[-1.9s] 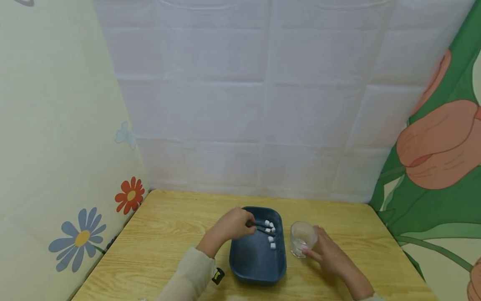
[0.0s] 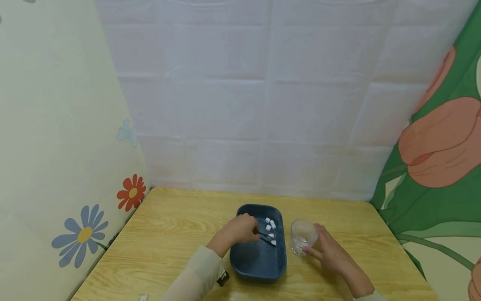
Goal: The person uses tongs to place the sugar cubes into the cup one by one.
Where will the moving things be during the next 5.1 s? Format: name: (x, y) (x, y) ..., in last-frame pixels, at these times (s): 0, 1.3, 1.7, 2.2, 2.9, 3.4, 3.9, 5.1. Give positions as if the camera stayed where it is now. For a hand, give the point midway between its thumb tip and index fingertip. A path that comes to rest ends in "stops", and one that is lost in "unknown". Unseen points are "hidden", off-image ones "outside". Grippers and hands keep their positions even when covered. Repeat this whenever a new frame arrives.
dark metal tongs: (264, 237) (267, 236) (267, 229) (269, 224) (276, 218) (285, 219) (288, 222) (296, 228)
white sugar cube: (274, 242) (275, 241) (276, 233) (278, 228) (287, 222) (296, 223) (299, 226) (306, 233)
left hand: (262, 241) (262, 240) (263, 232) (265, 228) (272, 222) (281, 222) (285, 224) (292, 232)

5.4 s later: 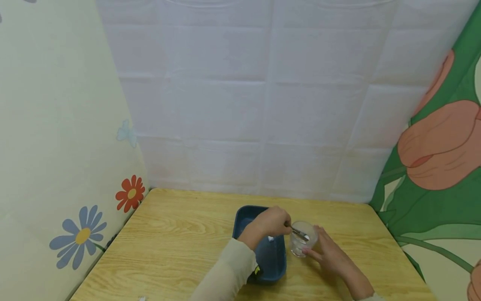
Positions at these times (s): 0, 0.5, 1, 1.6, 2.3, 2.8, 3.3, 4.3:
dark metal tongs: (297, 232) (298, 235) (297, 234) (286, 222) (271, 217) (265, 220) (262, 222) (262, 228)
left hand: (293, 235) (293, 238) (293, 237) (282, 227) (267, 223) (262, 222) (260, 224) (259, 230)

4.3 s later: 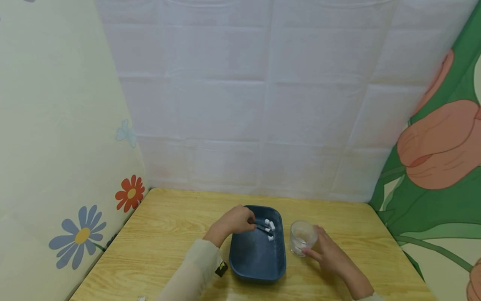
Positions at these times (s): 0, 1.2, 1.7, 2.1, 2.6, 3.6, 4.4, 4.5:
dark metal tongs: (262, 227) (263, 231) (264, 232) (265, 229) (266, 224) (273, 219) (283, 220) (285, 220)
white sugar cube: (271, 238) (271, 238) (271, 237) (272, 233) (274, 228) (283, 222) (294, 225) (296, 225)
left hand: (259, 230) (261, 234) (261, 235) (262, 233) (263, 227) (269, 221) (280, 223) (282, 224)

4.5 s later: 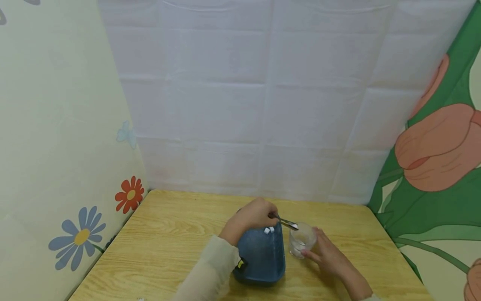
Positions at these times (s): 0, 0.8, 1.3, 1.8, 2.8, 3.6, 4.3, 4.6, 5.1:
dark metal tongs: (284, 221) (294, 229) (296, 233) (296, 235) (291, 225) (276, 216) (265, 220) (262, 223) (260, 225)
white sugar cube: (295, 226) (304, 234) (304, 238) hidden hidden hidden hidden hidden hidden
left hand: (281, 225) (289, 232) (290, 236) (290, 238) (288, 229) (273, 221) (263, 223) (259, 225) (257, 228)

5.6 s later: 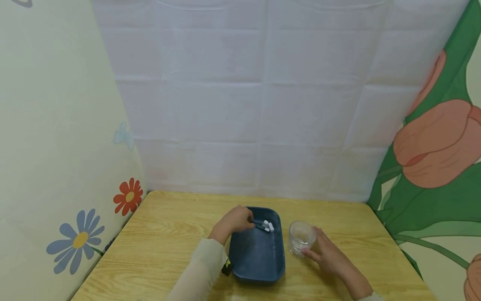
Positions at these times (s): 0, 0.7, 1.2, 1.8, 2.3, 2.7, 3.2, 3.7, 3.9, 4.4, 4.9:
dark metal tongs: (259, 225) (260, 225) (260, 227) (260, 224) (261, 222) (262, 220) (265, 216) (272, 215) (276, 215) (283, 219) (289, 224)
white sugar cube: (267, 229) (267, 229) (267, 231) (267, 227) (269, 225) (271, 223) (275, 220) (283, 219) (286, 220) (293, 223) (298, 229)
left hand: (257, 228) (258, 229) (258, 230) (257, 226) (256, 225) (258, 222) (261, 220) (270, 219) (273, 220) (280, 221) (285, 227)

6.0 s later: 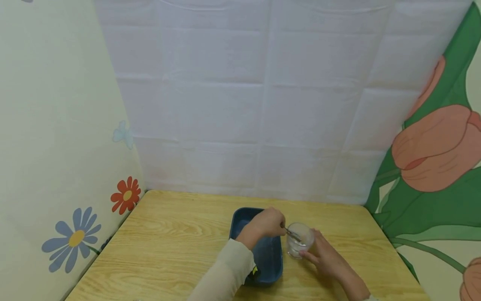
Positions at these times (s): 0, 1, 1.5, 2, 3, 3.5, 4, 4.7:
dark metal tongs: (292, 234) (288, 221) (277, 214) (269, 212) (256, 214) stops
left hand: (286, 236) (284, 225) (276, 219) (267, 216) (252, 216) (251, 220) stops

